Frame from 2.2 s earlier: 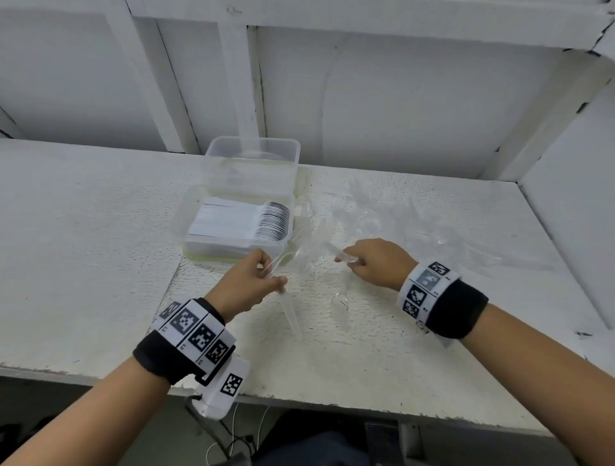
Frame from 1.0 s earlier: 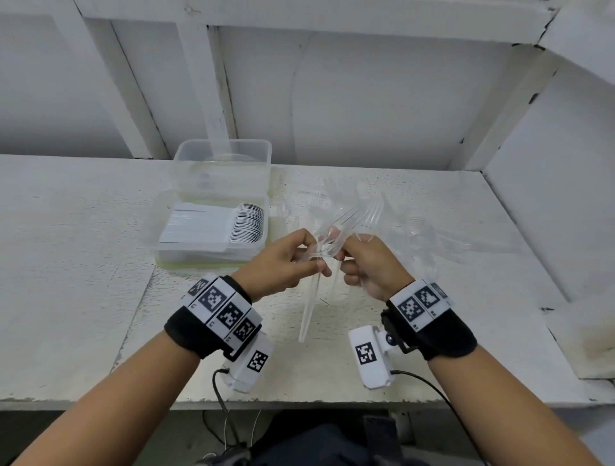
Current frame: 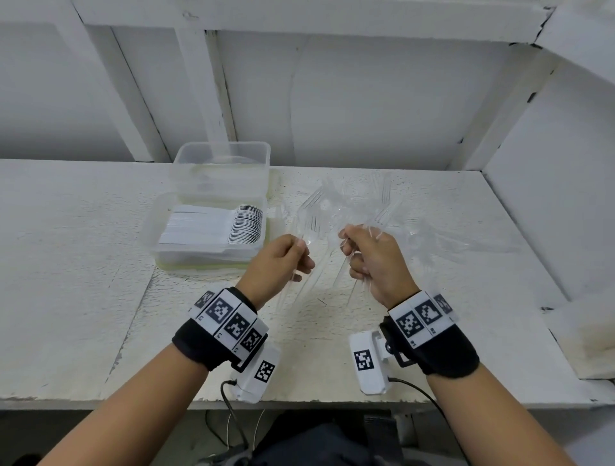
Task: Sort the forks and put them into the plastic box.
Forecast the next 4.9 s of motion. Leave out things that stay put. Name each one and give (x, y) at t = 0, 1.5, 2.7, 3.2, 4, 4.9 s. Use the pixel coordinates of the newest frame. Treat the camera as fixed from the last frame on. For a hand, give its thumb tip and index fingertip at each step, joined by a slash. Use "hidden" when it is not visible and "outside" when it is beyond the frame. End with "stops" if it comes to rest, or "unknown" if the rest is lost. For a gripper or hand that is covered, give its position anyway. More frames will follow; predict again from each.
bunch of clear plastic forks: (307, 235) (302, 249) (292, 237) (301, 239) (304, 242) (303, 256)
few clear plastic forks: (366, 233) (351, 231) (343, 233) (330, 245) (350, 228) (340, 223)
left hand: (301, 240)/(308, 254) (309, 247)/(314, 263) (297, 241)/(308, 252) (308, 236)/(313, 249) (312, 248)/(316, 261) (309, 247)/(316, 269)
right hand: (346, 228)/(344, 236) (324, 222)/(325, 230) (331, 231)/(329, 239) (318, 242)/(310, 258) (326, 219)/(326, 225) (315, 228)/(327, 228)

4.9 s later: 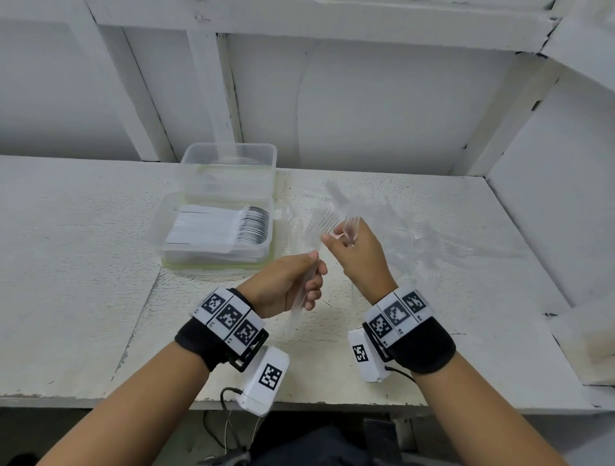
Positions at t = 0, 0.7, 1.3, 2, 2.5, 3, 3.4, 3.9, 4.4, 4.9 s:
bunch of clear plastic forks: (311, 258) (306, 244) (301, 249) (302, 252) (303, 253) (265, 199) (258, 135) (222, 160) (222, 169) (225, 177)
few clear plastic forks: (348, 226) (334, 228) hidden hidden hidden hidden hidden hidden hidden hidden
left hand: (317, 249)/(324, 271) (314, 242)/(327, 248) (308, 244)/(314, 250) (309, 242)/(317, 245) (311, 245)/(311, 251) (275, 192)/(281, 193) (230, 153)/(236, 161) (187, 158)/(184, 166) (184, 163)/(187, 168) (183, 156)/(183, 164)
right hand: (323, 230)/(335, 231) (326, 234)/(318, 233) (326, 240)/(337, 226) (310, 237)/(302, 233) (308, 206)/(300, 222) (277, 216)/(280, 190) (278, 149)/(278, 144) (243, 159)/(244, 160) (239, 167)/(242, 171) (236, 157)/(229, 159)

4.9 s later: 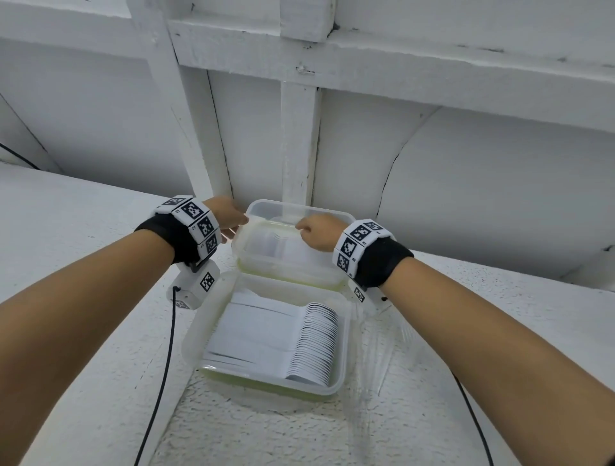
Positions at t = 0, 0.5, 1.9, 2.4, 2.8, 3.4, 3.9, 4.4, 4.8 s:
left hand: (245, 218)/(242, 225) (355, 223)/(360, 231) (364, 414)/(364, 430) (280, 447)/(282, 458) (296, 436)/(311, 428) (387, 406)/(379, 403) (400, 415)/(387, 434) (288, 376)/(293, 404) (290, 384)/(296, 404)
right hand: (307, 228)/(296, 224) (414, 275)/(395, 267) (450, 390)/(428, 380) (373, 355)/(364, 345) (398, 406)/(389, 388) (520, 440)/(500, 427) (507, 422)/(485, 425) (389, 364)/(370, 351) (390, 375)/(357, 364)

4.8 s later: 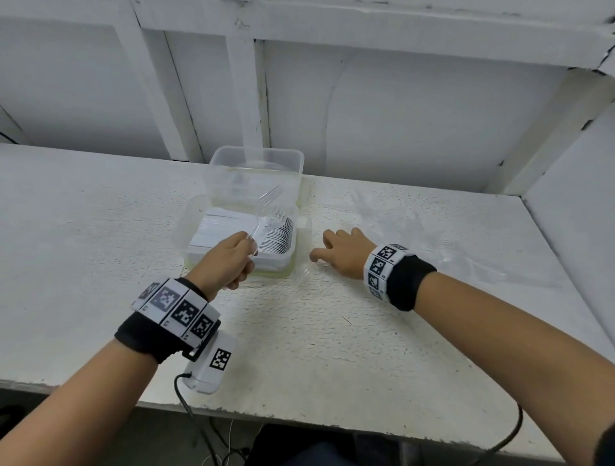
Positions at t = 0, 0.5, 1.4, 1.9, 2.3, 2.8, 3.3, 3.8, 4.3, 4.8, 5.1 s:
bunch of clear plastic forks: (259, 227) (270, 227) (275, 233) (272, 237) (271, 236) (350, 246) (338, 249) (327, 253) (298, 253) (302, 246) (304, 244)
few clear plastic forks: hidden hidden hidden hidden (318, 278) (427, 271) (450, 294) (393, 254) (361, 230) (367, 213) (337, 226)
left hand: (252, 244)/(256, 253) (263, 243)/(267, 256) (266, 249)/(272, 261) (265, 254)/(268, 266) (279, 253)/(270, 263) (350, 262)/(350, 270) (375, 257)/(368, 266) (328, 262)/(331, 264) (302, 261)/(310, 270) (303, 260)/(311, 266) (300, 242)/(314, 263)
right hand: (331, 253)/(309, 252) (337, 263)/(307, 263) (322, 325)/(304, 292) (329, 270)/(297, 261) (340, 286)/(335, 280) (420, 244)/(413, 247) (425, 271)/(421, 278) (388, 256)/(383, 253) (352, 242)/(360, 225) (356, 184)/(360, 200) (326, 214)/(326, 218)

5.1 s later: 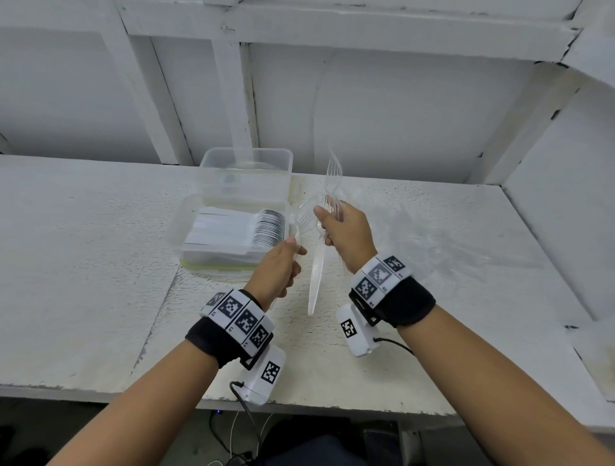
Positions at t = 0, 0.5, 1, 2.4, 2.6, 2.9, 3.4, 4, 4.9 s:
bunch of clear plastic forks: (297, 235) (306, 246) (307, 258) (300, 239) (305, 244) (314, 245) (321, 251) (312, 258) (330, 263)
few clear plastic forks: (328, 216) (336, 198) (335, 198) (352, 225) (340, 225) (336, 226) hidden hidden hidden
left hand: (293, 233)/(307, 253) (299, 240)/(312, 256) (308, 240)/(326, 258) (308, 238)/(318, 250) (315, 237)/(323, 248) (324, 241)/(337, 248) (326, 247)/(334, 256) (322, 245)/(340, 246) (343, 268)/(344, 274)
right hand: (317, 205)/(317, 210) (318, 207)/(323, 209) (318, 206)/(320, 208) (346, 222)/(345, 230) (339, 231)/(332, 238) (336, 232)/(330, 227) (338, 228)/(326, 227) (324, 237)/(323, 234) (323, 205)/(334, 202)

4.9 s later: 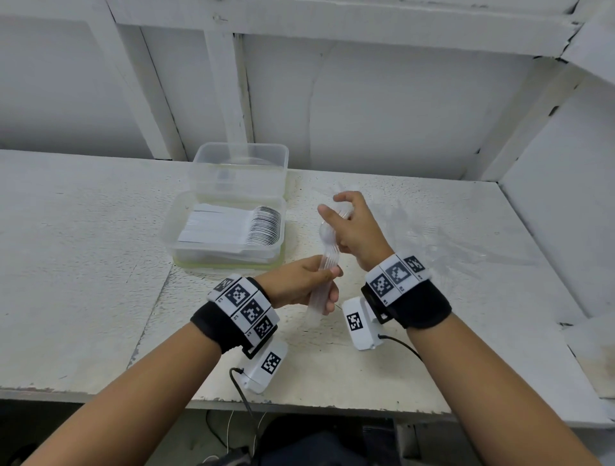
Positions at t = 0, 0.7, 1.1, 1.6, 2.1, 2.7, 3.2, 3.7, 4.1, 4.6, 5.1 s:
bunch of clear plastic forks: (327, 261) (310, 228) (283, 191) (255, 141) (237, 162) (247, 178) stops
left hand: (339, 267)/(341, 273) (316, 206)/(325, 218) (289, 176)/(306, 182) (211, 140)/(211, 149) (197, 162)/(197, 167) (198, 162)/(199, 167) (238, 121)/(242, 127) (355, 207)/(356, 208) (365, 239)/(368, 221) (333, 242)/(344, 234) (337, 254)/(340, 251)
right hand: (319, 202)/(330, 200) (330, 179)/(331, 167) (292, 202)/(291, 183) (275, 145)/(276, 141) (256, 158)/(254, 158) (251, 165)/(262, 175) (295, 136)/(293, 143) (400, 237)/(394, 233) (423, 261)/(414, 255) (411, 243)/(402, 240) (393, 238)/(385, 238)

